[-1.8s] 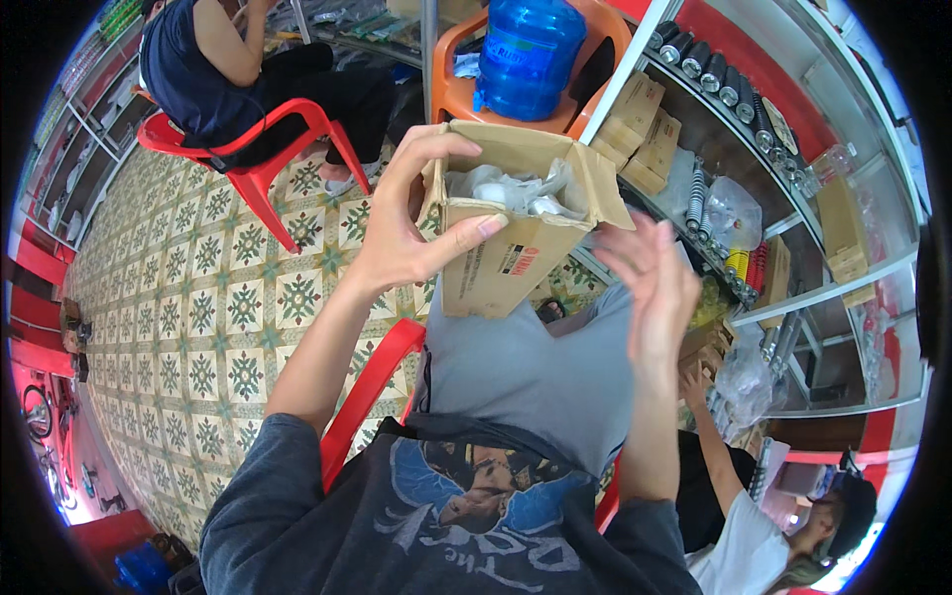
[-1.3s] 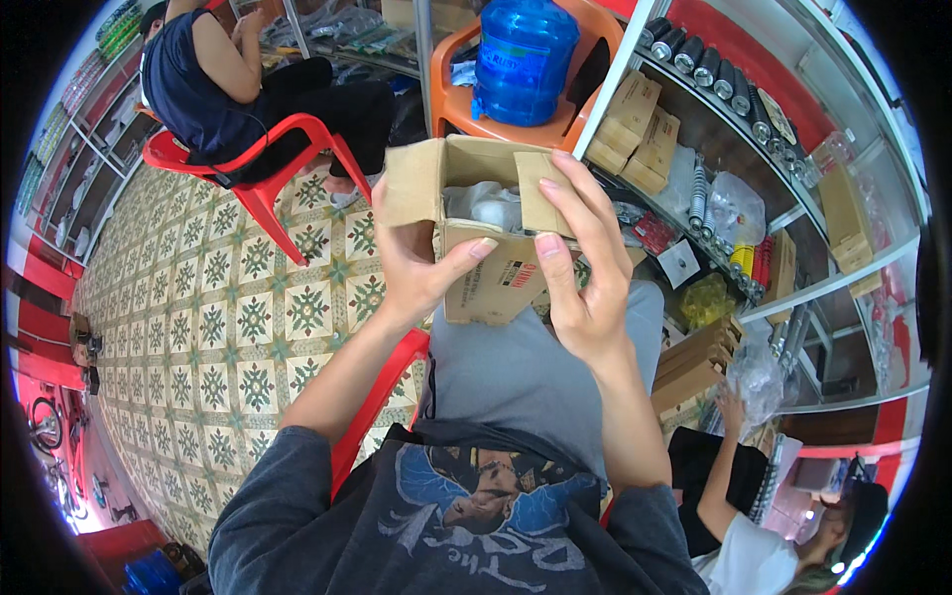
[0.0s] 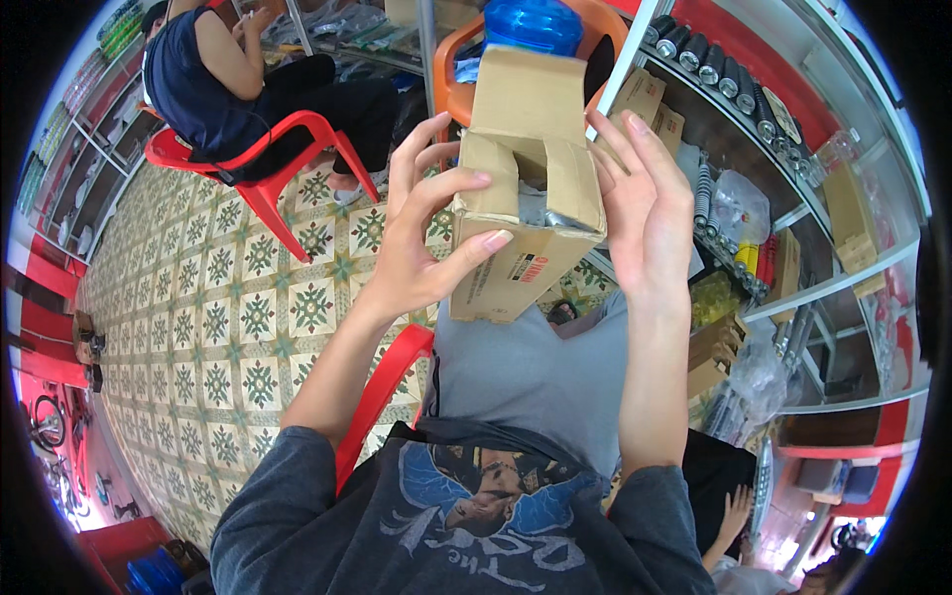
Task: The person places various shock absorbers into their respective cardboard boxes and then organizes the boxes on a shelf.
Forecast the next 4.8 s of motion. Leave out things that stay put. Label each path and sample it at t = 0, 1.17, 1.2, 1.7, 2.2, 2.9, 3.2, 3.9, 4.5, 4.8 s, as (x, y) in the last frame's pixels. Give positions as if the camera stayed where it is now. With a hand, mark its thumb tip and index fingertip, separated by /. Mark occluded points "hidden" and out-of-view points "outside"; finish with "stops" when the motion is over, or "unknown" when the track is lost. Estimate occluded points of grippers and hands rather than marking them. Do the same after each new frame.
Yamaha cardboard box: (524, 216) (510, 221) (511, 222) (508, 229) (517, 216) (594, 223) (614, 249) (664, 163) (668, 143) (667, 134)
left hand: (496, 235)/(480, 171) (493, 230)/(445, 132) (493, 230)/(448, 132) (490, 234)/(493, 206) (482, 307)/(470, 242) (476, 315)/(463, 271) (520, 325)/(507, 310) (651, 184)/(644, 198) (650, 162)/(646, 175) (631, 166)/(623, 182)
right hand: (643, 121)/(615, 112) (564, 201)/(553, 178) (564, 201)/(553, 179) (553, 234)/(544, 204) (538, 232)/(552, 191) (638, 204)/(649, 183) (649, 212)/(651, 209) (679, 134)/(683, 138) (653, 214)/(673, 190) (657, 174)/(674, 155)

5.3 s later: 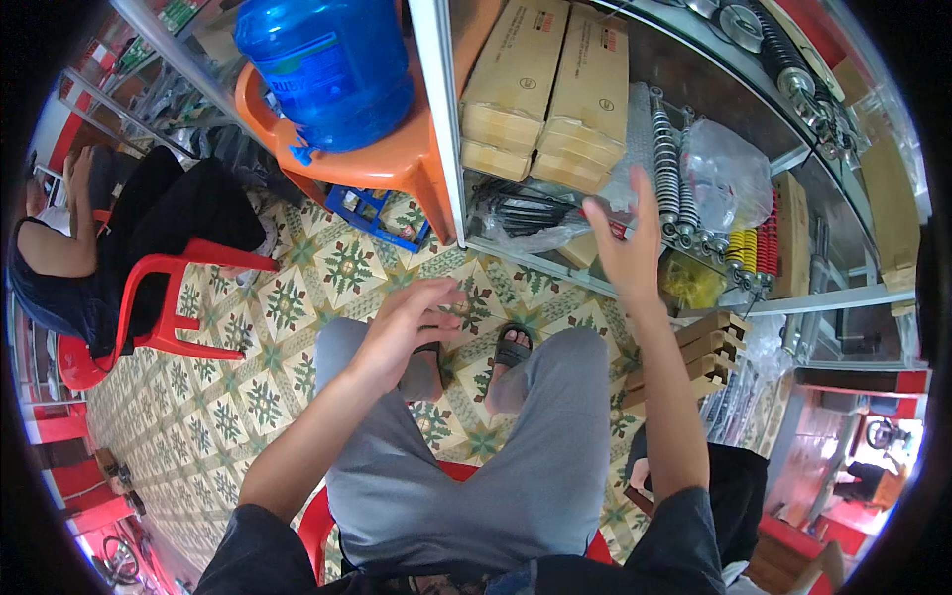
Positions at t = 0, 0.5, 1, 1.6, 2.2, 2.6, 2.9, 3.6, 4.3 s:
Yamaha cardboard box: (513, 71) (513, 71) (513, 71) (513, 71) (513, 71) (513, 71) (510, 74) (498, 109) (519, 105)
left hand: (440, 283)/(455, 283) (477, 365)/(481, 363) (481, 354)/(482, 346) (499, 356)/(496, 351) (509, 367)/(503, 356) (511, 371)/(504, 359) (513, 369)/(505, 355) (511, 361)/(506, 357) (506, 350)/(504, 352)
right hand: (589, 206)/(635, 166) (571, 375)/(579, 357) (543, 382)/(550, 358) (550, 201)/(521, 148) (547, 137)/(491, 107) (550, 129)/(492, 109) (549, 130)/(492, 115) (522, 230)/(481, 148) (537, 146)/(533, 150)

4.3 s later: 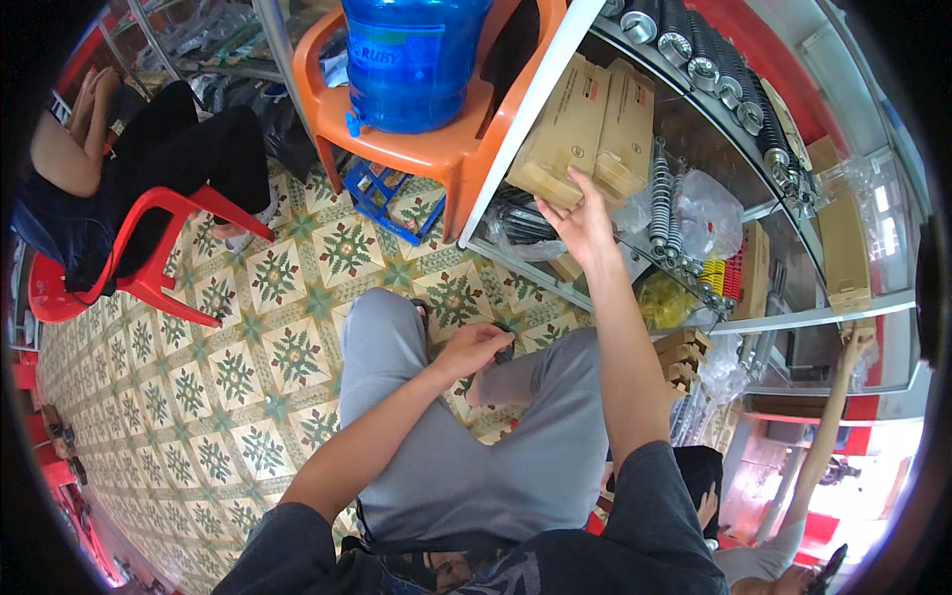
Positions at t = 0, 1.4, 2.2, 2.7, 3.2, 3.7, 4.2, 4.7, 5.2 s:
Yamaha cardboard box: (562, 131) (499, 313) (459, 365) (411, 413) (396, 515) (416, 498) (404, 464) (393, 490) (400, 488)
left hand: (512, 337)/(504, 342) (414, 344)/(452, 355) (333, 422)/(353, 388) (420, 520)/(335, 395) (420, 524)/(322, 400) (439, 524)/(351, 412) (438, 507)/(349, 381) (444, 497)/(350, 378) (415, 514)/(313, 386)
right hand: (573, 167)/(562, 170) (509, 330)/(489, 320) (416, 468)/(413, 431) (416, 453)/(415, 367) (448, 556)/(442, 569) (496, 526)/(528, 474) (594, 412)/(587, 370) (452, 530)/(436, 524) (565, 496)/(567, 512)

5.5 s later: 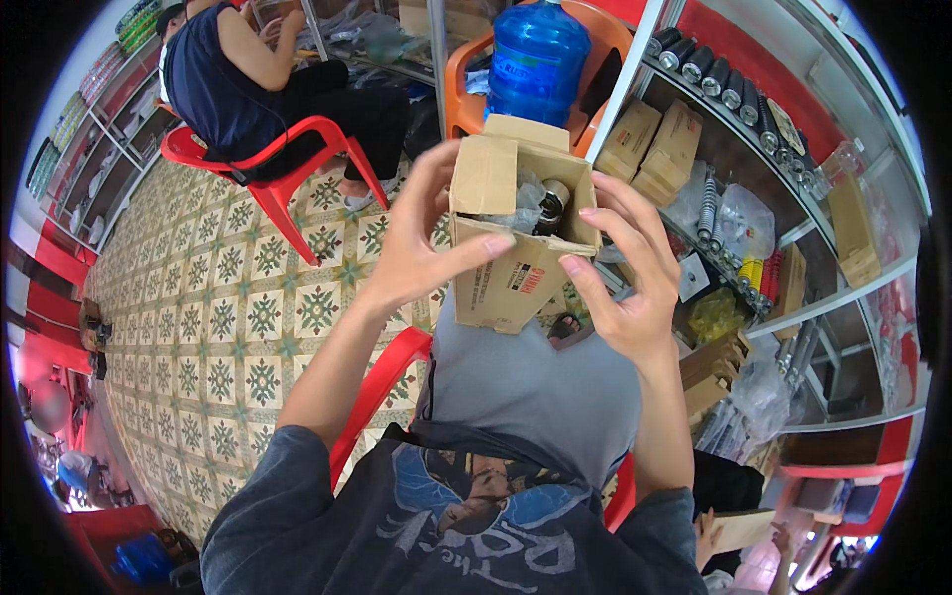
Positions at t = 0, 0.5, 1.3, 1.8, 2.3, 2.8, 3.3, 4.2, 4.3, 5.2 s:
Yamaha cardboard box: (518, 238) (526, 240) (538, 256) (535, 259) (531, 267) (521, 266) (536, 277) (501, 318) (501, 318) (582, 245)
pair of shock absorbers with bubble wrap: (533, 205) (533, 205) (533, 205) (547, 215) (525, 239) (519, 240) (520, 159) (514, 127) (509, 135) (243, 149)
left hand: (508, 241)/(473, 142) (495, 205)/(507, 175) (536, 268)/(484, 188) (554, 257)/(500, 185) (542, 277)/(496, 198) (543, 294)/(496, 204) (534, 285)/(492, 161) (565, 226)/(636, 80) (569, 216)/(642, 69) (95, 122)/(160, 8)
right hand: (569, 256)/(585, 210) (569, 273)/(589, 229) (613, 231)/(628, 224) (585, 230)/(599, 199) (552, 257)/(540, 227) (558, 259)/(561, 257) (662, 79)/(650, 65) (837, 52)/outside (838, 120)/(775, 40) (587, 280)/(600, 243)

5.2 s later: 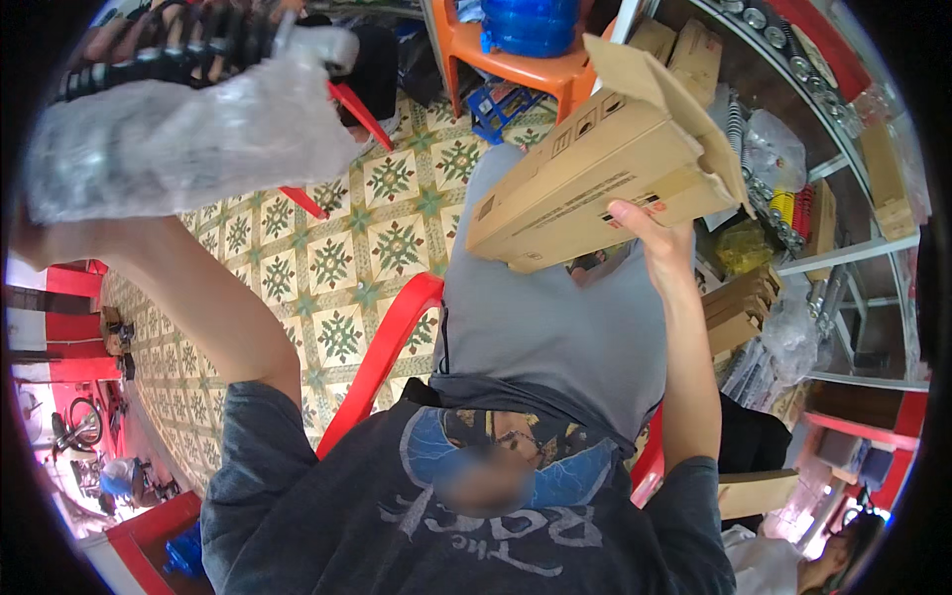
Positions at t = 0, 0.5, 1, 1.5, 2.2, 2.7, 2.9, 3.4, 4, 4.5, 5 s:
Yamaha cardboard box: (602, 171) (617, 192) (682, 255) (733, 287) (737, 279) (725, 248) (720, 201) (609, 113) (519, 115) (497, 138) (487, 135)
pair of shock absorbers with bubble wrap: (193, 126) (371, 148) (424, 234) (444, 248) (452, 258) (451, 240) (442, 226) stops
right hand: (610, 211)/(622, 168) (685, 231)/(694, 193) (775, 255)/(773, 243) (744, 248)/(760, 250) (722, 244)/(736, 242) (710, 240)/(724, 232) (707, 227)/(720, 216) (587, 166)/(597, 159) (555, 184)/(583, 132) (605, 201)/(616, 179) (614, 193)/(621, 177)

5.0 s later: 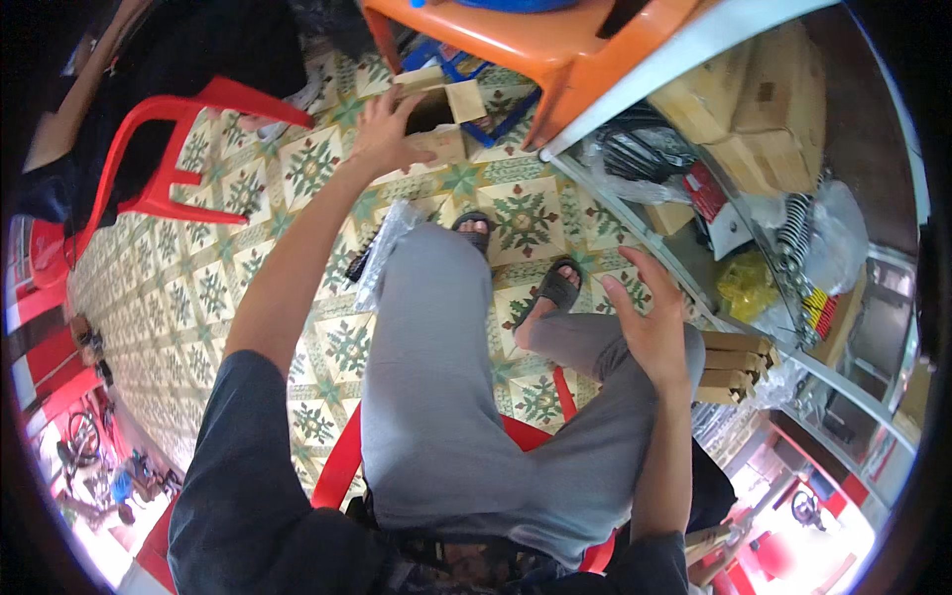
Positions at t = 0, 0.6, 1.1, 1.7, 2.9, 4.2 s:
Yamaha cardboard box: (782, 107) (782, 107) (784, 108) (758, 181) (636, 314) (435, 547)
left hand: (427, 157)/(418, 94) (540, 262)/(553, 184) (678, 387)/(680, 335) (659, 188)/(677, 196) (410, 390)/(442, 361) (440, 560)/(341, 483)
right hand: (609, 283)/(626, 253) (766, 165)/(826, 184) (743, 133)/(801, 166) (785, 195)/(744, 175) (543, 431)/(569, 359) outside

